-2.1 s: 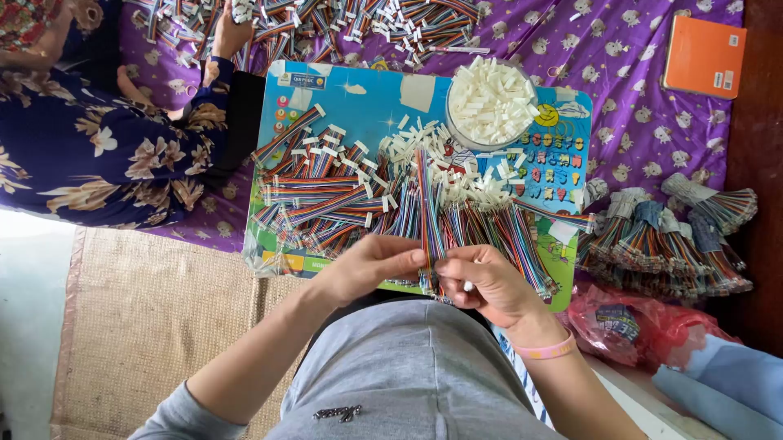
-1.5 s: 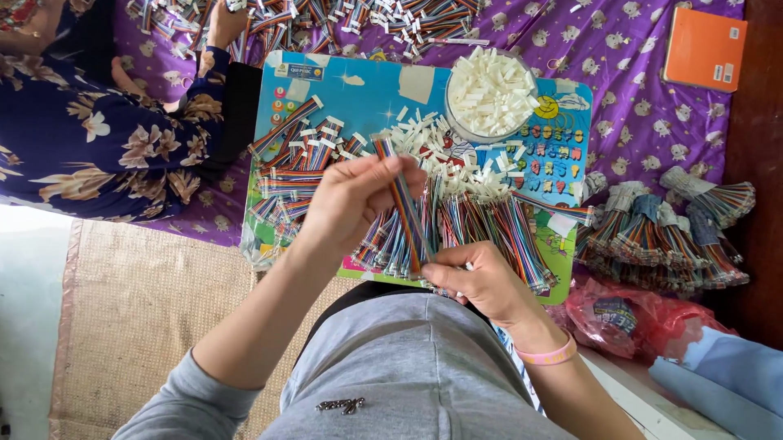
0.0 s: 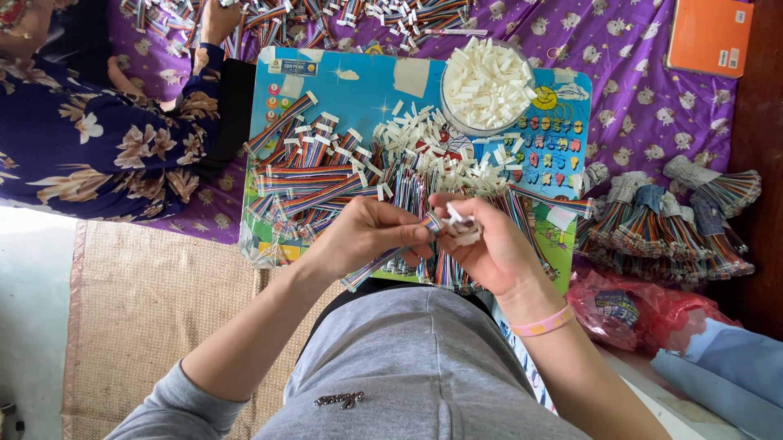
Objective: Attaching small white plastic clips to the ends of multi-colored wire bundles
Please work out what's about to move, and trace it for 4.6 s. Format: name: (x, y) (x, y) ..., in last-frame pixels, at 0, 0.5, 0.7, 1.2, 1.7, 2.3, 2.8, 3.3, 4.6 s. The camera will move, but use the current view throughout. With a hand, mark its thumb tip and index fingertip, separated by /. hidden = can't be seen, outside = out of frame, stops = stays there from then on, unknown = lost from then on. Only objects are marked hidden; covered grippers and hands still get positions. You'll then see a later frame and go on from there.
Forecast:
multi-colored wire bundle: (391, 253) (389, 250) (378, 249) (372, 242) (372, 241) (371, 244) (369, 246) (370, 238) (331, 163)
handful of small white plastic clips: (464, 227) (458, 232) (472, 241) (485, 240) (486, 227) (487, 226) (476, 232) (475, 228) (486, 233)
left hand: (427, 235)/(431, 240) (428, 247)/(429, 251) (421, 247)/(425, 250) (422, 245)/(427, 245) (422, 244)/(429, 243) (423, 241)/(429, 244) (422, 239)/(427, 257) (420, 234)/(424, 246) (424, 252)/(400, 254)
right hand: (453, 204)/(435, 197) (440, 235)/(432, 231) (450, 228)/(441, 222) (454, 232)/(444, 221) (451, 234)/(442, 222) (444, 235)/(442, 227) (437, 235)/(437, 227) (439, 230)/(437, 220) (469, 194)/(457, 195)

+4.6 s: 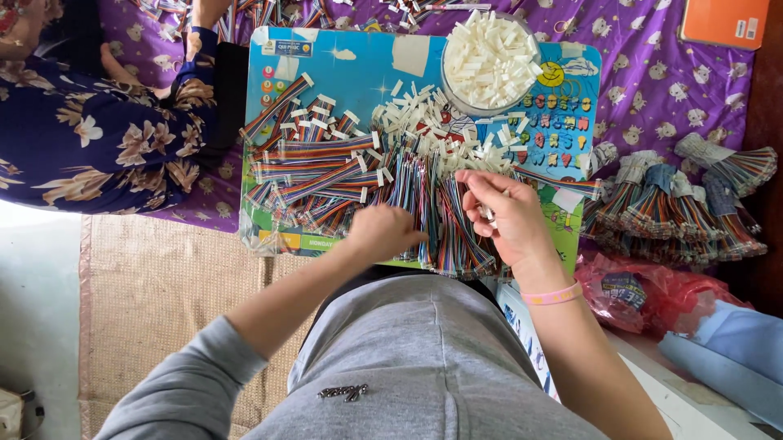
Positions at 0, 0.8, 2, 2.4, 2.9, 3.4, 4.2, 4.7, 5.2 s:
multi-colored wire bundle: hidden (432, 171) (407, 227) (400, 233) (391, 219) (398, 245) (397, 243) (391, 247) (371, 245)
handful of small white plastic clips: (488, 216) (464, 256) hidden (496, 202) (467, 216) (464, 231) (456, 236) stops
left hand: (425, 237)/(401, 240) (422, 193)/(426, 200) (430, 172)/(432, 184) (438, 210)/(440, 215) (418, 193)/(422, 202) (434, 231)/(436, 240) (431, 230)/(432, 237) (427, 241)/(426, 247) (414, 239)/(420, 240)
right hand: (470, 176)/(457, 177) (445, 220)/(433, 253) (465, 170)/(455, 202) (444, 179)/(437, 181) (467, 185)/(433, 168) (455, 213)/(434, 195) (438, 216)/(432, 204) (429, 236)/(419, 216) (446, 214)/(433, 208)

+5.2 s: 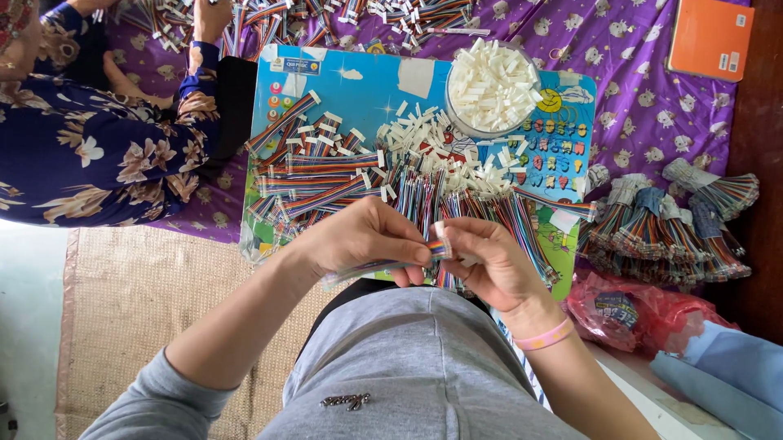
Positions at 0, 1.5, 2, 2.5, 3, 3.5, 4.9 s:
multi-colored wire bundle: (382, 263) (378, 262) (378, 257) (373, 248) (380, 230) (394, 226) (328, 171)
multi-colored wire bundle: (554, 204) (554, 204) (554, 204) (554, 204) (554, 204) (554, 204) (505, 193)
handful of small white plastic clips: (467, 259) (493, 254) (490, 250) (474, 243) (482, 231) (487, 251) hidden
left hand: (427, 259)/(431, 260) (427, 264)/(430, 266) (427, 252)/(433, 260) (430, 248)/(430, 260) (431, 225)/(420, 240) (427, 207)/(430, 217) (486, 228)/(492, 225)
right hand: (454, 234)/(441, 227) (452, 254)/(446, 245) (447, 246)/(446, 239) (436, 243)/(434, 237) (440, 221)/(440, 212) (456, 225)/(450, 218) (510, 219)/(499, 228)

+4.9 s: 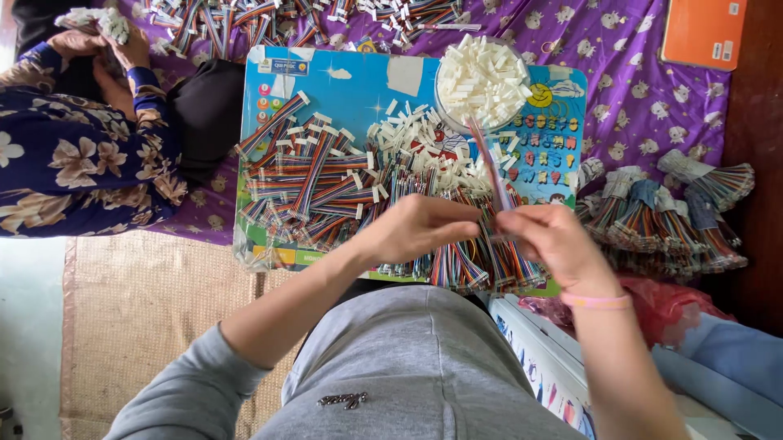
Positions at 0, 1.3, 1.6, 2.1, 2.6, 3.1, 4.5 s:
multi-colored wire bundle: (495, 189) (412, 237) (403, 242) (409, 243) (413, 244) (399, 236) (382, 236)
handful of small white plastic clips: hidden hidden hidden hidden hidden (472, 217) (483, 240)
left hand: (475, 226)/(483, 222) (457, 203)/(453, 212) (445, 220)/(447, 226) (450, 217)/(452, 223) (450, 214)/(450, 221) (438, 203)/(442, 209) (429, 233)/(430, 240)
right hand: (502, 215)/(492, 224) (451, 179)/(443, 184) (446, 182)/(435, 184) (464, 186)/(453, 201) (468, 186)/(455, 192) (470, 174)/(450, 171) (462, 223)/(451, 212)

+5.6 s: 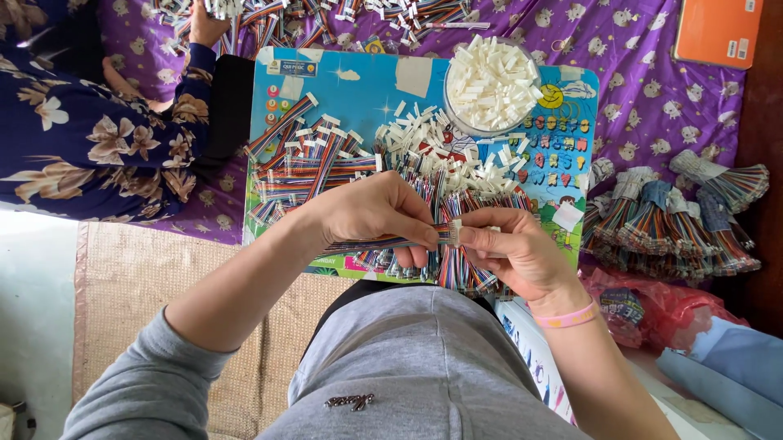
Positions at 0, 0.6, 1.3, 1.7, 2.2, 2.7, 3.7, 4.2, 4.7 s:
multi-colored wire bundle: (385, 241) (384, 241) (376, 242) (373, 245) (387, 240) (372, 229) (300, 180) stops
multi-colored wire bundle: hidden hidden hidden hidden hidden hidden (472, 192) (440, 212) (450, 193)
handful of small white plastic clips: (488, 241) (488, 230) (478, 235) (472, 236) (482, 235) hidden hidden (485, 269) (488, 264)
left hand: (434, 242)/(439, 245) (435, 243)/(442, 246) (420, 238)/(426, 252) (424, 245)/(419, 264) (431, 239)/(419, 246) (414, 227)/(415, 233) (468, 235)/(472, 263) (461, 219)/(467, 227) (450, 231)/(456, 241)
right hand: (466, 236)/(457, 223) (453, 237)/(450, 228) (441, 238)/(439, 231) (437, 241)/(436, 236) (450, 236)/(448, 230) (462, 216)/(455, 217) (453, 254)/(448, 256) (445, 267)/(454, 280) (449, 256)/(458, 267)

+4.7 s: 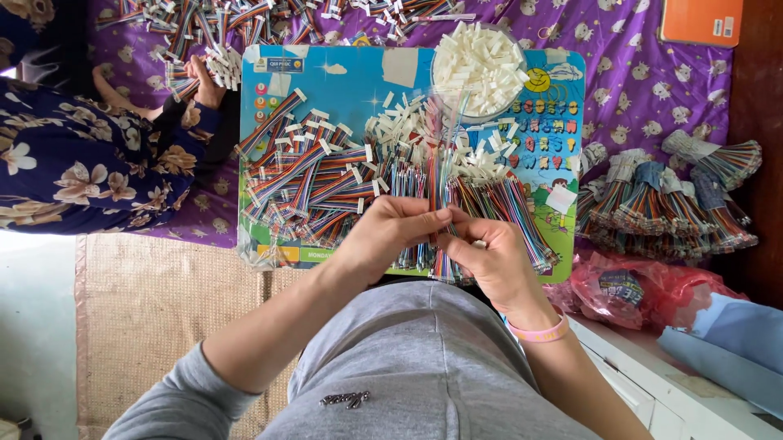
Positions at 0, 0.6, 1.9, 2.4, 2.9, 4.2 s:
multi-colored wire bundle: (439, 177) (414, 191) (416, 245) (417, 243) (412, 224) (400, 231)
handful of small white plastic clips: (480, 246) (479, 256) (489, 203) (490, 200) (492, 197) hidden
left hand: (441, 216)/(448, 225) (407, 144)/(418, 152) (451, 218)/(446, 227) (446, 219)/(444, 224) (447, 200)/(450, 211) (440, 199)/(445, 217)
right hand: (440, 240)/(450, 251) (439, 254)/(447, 268) (444, 180)/(440, 198) (450, 183)/(442, 193) (444, 174)/(442, 181) (444, 174)/(438, 184)

